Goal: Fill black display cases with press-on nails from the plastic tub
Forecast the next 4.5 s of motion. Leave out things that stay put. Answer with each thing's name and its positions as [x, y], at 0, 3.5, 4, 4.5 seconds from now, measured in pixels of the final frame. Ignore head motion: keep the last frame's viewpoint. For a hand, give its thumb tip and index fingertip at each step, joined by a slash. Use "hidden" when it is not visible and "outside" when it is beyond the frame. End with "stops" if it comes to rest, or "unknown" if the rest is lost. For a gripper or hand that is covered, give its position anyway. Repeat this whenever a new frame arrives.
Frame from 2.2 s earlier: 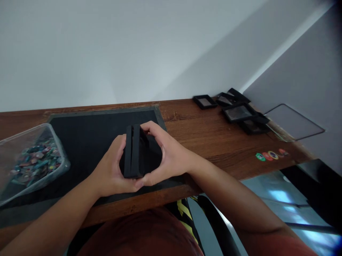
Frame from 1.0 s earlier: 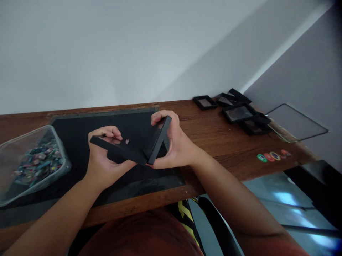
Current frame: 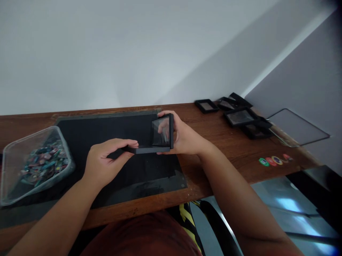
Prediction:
left hand: [133, 149]/[137, 144] [131, 142]/[132, 139] [135, 144]/[136, 141] [139, 148]/[138, 145]
right hand: [159, 156]/[158, 116] [136, 172]/[131, 167] [168, 122]/[166, 115] [166, 129]/[162, 112]

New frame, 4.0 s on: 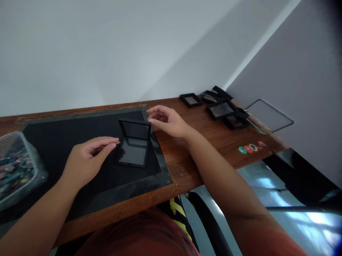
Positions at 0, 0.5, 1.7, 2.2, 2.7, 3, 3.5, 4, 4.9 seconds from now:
black hinged display case: [134, 143] [134, 141] [136, 150] stops
pink press-on nail: [118, 143] [123, 147] hidden [128, 159] [121, 164] [121, 160] [122, 158] [124, 156] [123, 164]
left hand: [116, 145]/[118, 141] [119, 149]/[120, 145] [126, 154]/[123, 153] [127, 158]/[127, 148] [120, 161]/[125, 150] [119, 159]/[125, 151] [119, 157]/[124, 153] [121, 157]/[125, 155] [112, 175]/[120, 176]
right hand: [150, 119]/[148, 112] [147, 126]/[143, 108] [146, 129]/[138, 125] [146, 129]/[138, 125] stops

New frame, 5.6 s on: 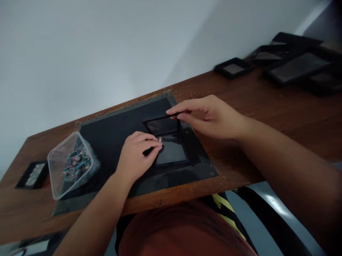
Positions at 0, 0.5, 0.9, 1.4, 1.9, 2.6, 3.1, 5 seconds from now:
pink press-on nail: [160, 140] [158, 137] [161, 138] [161, 140] [154, 143] stops
left hand: [159, 145]/[162, 147] [158, 144]/[160, 135] [160, 144]/[161, 137] [160, 145]/[161, 133] [157, 145]/[159, 138] [156, 145]/[156, 139] [157, 145]/[155, 139] [86, 163]/[84, 154]

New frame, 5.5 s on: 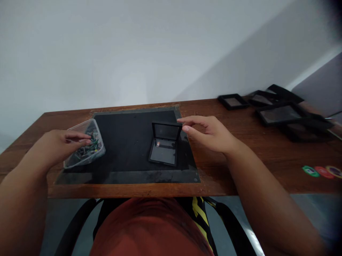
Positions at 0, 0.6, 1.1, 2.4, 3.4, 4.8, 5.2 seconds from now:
right hand: [181, 128]/[176, 121] [183, 126]/[177, 122] [187, 121]/[178, 121] [184, 124]/[180, 120] [184, 125]/[180, 122] [183, 128]/[178, 121] [170, 142]/[169, 140]

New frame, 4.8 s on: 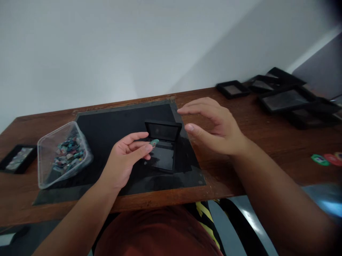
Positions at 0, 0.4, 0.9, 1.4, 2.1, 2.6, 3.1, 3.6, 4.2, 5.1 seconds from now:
green decorated press-on nail: [154, 143] [156, 146] [159, 154] [161, 160] [161, 154] [170, 147] [163, 152] [166, 155] stops
left hand: [154, 146]/[149, 136] [155, 150]/[148, 142] [158, 149]/[155, 146] [163, 153]/[159, 149] [159, 154]/[157, 144] [142, 140]/[138, 139] [159, 160]/[164, 153] [161, 170]/[166, 156] [163, 171]/[169, 156] [161, 172]/[170, 160]
right hand: [184, 127]/[177, 117] [169, 145]/[167, 143] [166, 156]/[166, 155] [160, 170]/[155, 156] [161, 161]/[157, 149] [168, 160]/[167, 142] [163, 164]/[159, 145] [166, 169]/[160, 150] [169, 165]/[159, 146] [168, 172]/[161, 151]

